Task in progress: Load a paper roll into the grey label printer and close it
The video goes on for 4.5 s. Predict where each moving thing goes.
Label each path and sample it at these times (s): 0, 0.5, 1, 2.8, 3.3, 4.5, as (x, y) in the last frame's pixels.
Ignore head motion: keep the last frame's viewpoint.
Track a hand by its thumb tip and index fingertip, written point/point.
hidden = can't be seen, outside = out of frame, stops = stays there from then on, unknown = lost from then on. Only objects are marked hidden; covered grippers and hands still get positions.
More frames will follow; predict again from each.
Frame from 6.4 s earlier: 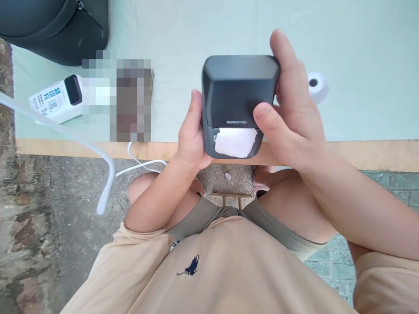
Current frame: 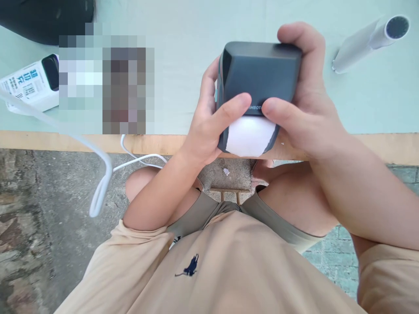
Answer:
grey label printer: (257, 94) (259, 109) (265, 97) stops
left hand: (249, 88)/(236, 67) (233, 122)/(227, 85) (150, 291)/(122, 248) (50, 121)/(68, 87) (64, 109)/(88, 105) (137, 147)/(84, 94)
right hand: (261, 111)/(275, 41) (276, 127)/(249, 91) (274, 110)/(280, 42) (273, 114)/(269, 51) (276, 108)/(269, 56) (270, 112)/(270, 56)

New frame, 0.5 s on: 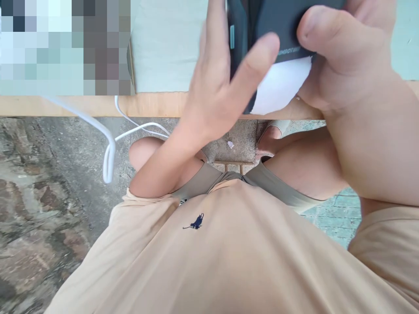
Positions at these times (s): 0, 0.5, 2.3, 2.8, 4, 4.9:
grey label printer: (275, 39) (286, 14) (284, 9) (283, 9) (287, 4) outside
left hand: (239, 63)/(231, 5) (158, 235)/(129, 203) (16, 69)/(27, 25) (25, 49)/(62, 55) (132, 113)/(54, 41) (142, 114)/(51, 36)
right hand: (298, 53)/(262, 17) (298, 26)/outside (295, 34)/outside (303, 16)/outside (293, 24)/outside (294, 22)/outside

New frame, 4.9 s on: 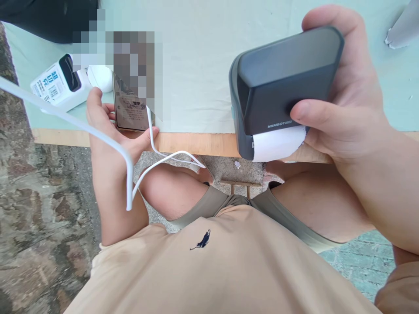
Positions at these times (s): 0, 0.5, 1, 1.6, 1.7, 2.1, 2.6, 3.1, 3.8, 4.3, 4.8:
right hand: (289, 116)/(295, 43) (289, 119)/(293, 43) (288, 117)/(309, 23) (284, 120)/(308, 26) (284, 122)/(305, 29) (288, 116)/(297, 34) (285, 118)/(312, 29) (285, 119)/(303, 33) (288, 118)/(298, 36) (282, 117)/(298, 39) (280, 122)/(299, 37)

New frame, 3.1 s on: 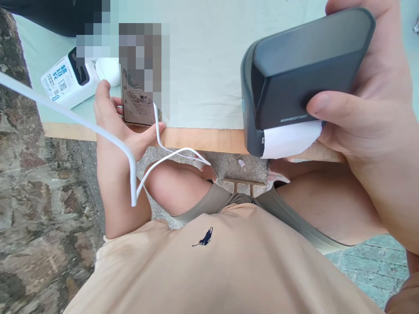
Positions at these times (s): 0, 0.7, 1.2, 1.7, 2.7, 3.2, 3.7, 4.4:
left hand: (161, 138)/(104, 82) (167, 133)/(106, 83) (167, 134)/(109, 83) (169, 140)/(107, 83) (168, 142)/(106, 83) (166, 141)/(108, 83) (170, 139)/(109, 83) (149, 116)/(104, 85)
right hand: (303, 110)/(326, 17) (306, 109)/(322, 18) (301, 108)/(320, 22) (296, 115)/(323, 19) (302, 109)/(330, 14) (290, 120)/(341, 13) (301, 110)/(335, 13) (300, 114)/(338, 13)

